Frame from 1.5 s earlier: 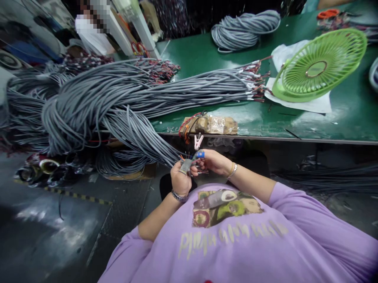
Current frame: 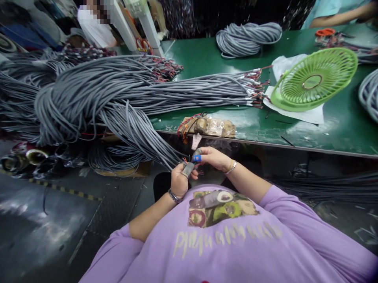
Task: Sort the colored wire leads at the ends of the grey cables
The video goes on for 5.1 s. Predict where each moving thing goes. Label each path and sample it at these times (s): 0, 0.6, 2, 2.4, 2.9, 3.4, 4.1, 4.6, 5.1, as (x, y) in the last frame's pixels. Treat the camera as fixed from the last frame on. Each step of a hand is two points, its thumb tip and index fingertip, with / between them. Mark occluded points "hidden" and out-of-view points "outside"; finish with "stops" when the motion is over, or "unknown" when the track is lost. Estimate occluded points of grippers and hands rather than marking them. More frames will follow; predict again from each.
left hand: (192, 164)/(193, 169) (196, 163)/(195, 169) (192, 163)/(194, 168) (192, 163)/(194, 168) (191, 162)/(192, 167) (195, 165)/(196, 171) (189, 163)/(191, 167) (193, 154)/(195, 159) (195, 156)/(196, 161)
right hand: (194, 159)/(196, 160) (197, 154)/(199, 159) (193, 162)/(197, 162) (192, 161)/(196, 161) (195, 158)/(196, 157) (189, 161)/(191, 163) (201, 146)/(197, 154) (200, 134)/(194, 146) (202, 131)/(191, 144)

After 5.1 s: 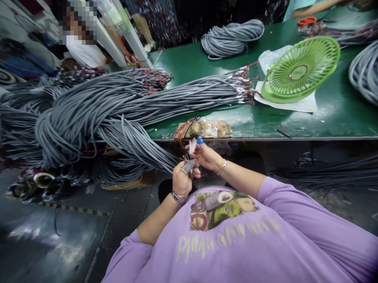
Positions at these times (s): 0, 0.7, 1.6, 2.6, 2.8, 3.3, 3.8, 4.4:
left hand: (193, 161)/(195, 166) (189, 159)/(193, 162) (187, 163)/(189, 165) (189, 162)/(191, 163) (189, 163)/(190, 164) (187, 162)/(187, 161) stops

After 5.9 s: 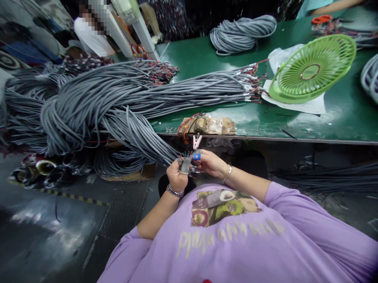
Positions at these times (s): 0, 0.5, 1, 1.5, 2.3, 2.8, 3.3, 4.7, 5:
bunch of grey cables with colored leads: (154, 145) (154, 144) (153, 143) (154, 145) (148, 143) (152, 145) (170, 159) stops
left hand: (188, 162)/(190, 162) (195, 166)/(196, 162) (194, 166)/(195, 161) (198, 159)/(198, 155) (174, 163)/(176, 156) (187, 163)/(183, 154) (159, 176)/(160, 173) (183, 109)/(179, 102) (184, 108)/(178, 106)
right hand: (193, 157)/(197, 158) (197, 157)/(198, 158) (201, 139)/(196, 147) (199, 132)/(195, 143) (212, 144)/(209, 152) (222, 150)/(220, 155) (241, 150)/(241, 151) (248, 120)/(245, 121) (249, 120)/(248, 122)

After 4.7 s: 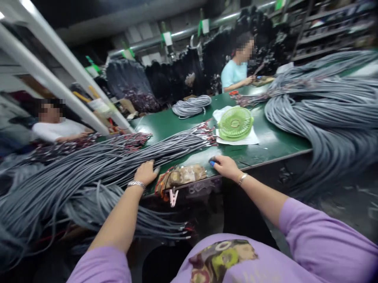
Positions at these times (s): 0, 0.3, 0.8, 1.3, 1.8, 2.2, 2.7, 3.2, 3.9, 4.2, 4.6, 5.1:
bunch of grey cables with white sleeves and colored leads: hidden hidden hidden (163, 156) (177, 149) (178, 150) (177, 146) (155, 141) outside (133, 258) (164, 226) (115, 228)
left hand: (159, 167)/(155, 162) (160, 166)/(155, 164) (160, 172)/(158, 166) (173, 163)/(169, 162) (189, 158)/(185, 152) (188, 157)/(186, 154) (185, 153)/(184, 152) (170, 139)/(166, 135) outside unknown

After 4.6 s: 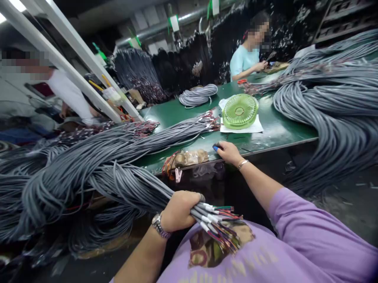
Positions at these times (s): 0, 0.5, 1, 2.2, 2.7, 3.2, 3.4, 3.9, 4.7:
bunch of grey cables with white sleeves and colored leads: (168, 193) (128, 194) (143, 204) (139, 209) (143, 188) (145, 188) (148, 188) (145, 187) (145, 184)
left hand: (199, 210)/(202, 206) (161, 203)/(171, 207) (157, 221)/(162, 218) (115, 229)/(125, 225) (169, 194)/(172, 191) (173, 199)/(177, 203) (179, 200)/(181, 204) (174, 196)/(175, 201) (175, 194)/(175, 200)
right hand: (215, 148)/(215, 149) (216, 149)/(215, 147) (175, 225)/(174, 217) (189, 208)/(185, 207) (177, 213)/(178, 214) (178, 200)/(179, 198) (174, 197)/(180, 196) (175, 193)/(181, 194) (183, 179)/(183, 187)

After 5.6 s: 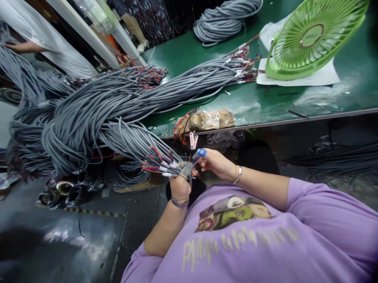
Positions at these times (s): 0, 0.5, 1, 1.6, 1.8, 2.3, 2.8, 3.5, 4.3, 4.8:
left hand: (191, 163)/(191, 170) (194, 159)/(193, 165) (196, 157)/(194, 166) (193, 159)/(193, 166) (193, 156)/(194, 163) (192, 156)/(194, 164) (192, 160)/(193, 166) (190, 157)/(192, 162) (190, 159)/(192, 167) (189, 157)/(194, 164)
right hand: (197, 151)/(198, 158) (196, 135)/(194, 147) (196, 128)/(190, 142) (194, 133)/(191, 142) (196, 130)/(190, 143) (195, 127)/(190, 141) (199, 128)/(188, 141) (197, 131)/(193, 143) (196, 131)/(189, 141) (196, 129)/(191, 140)

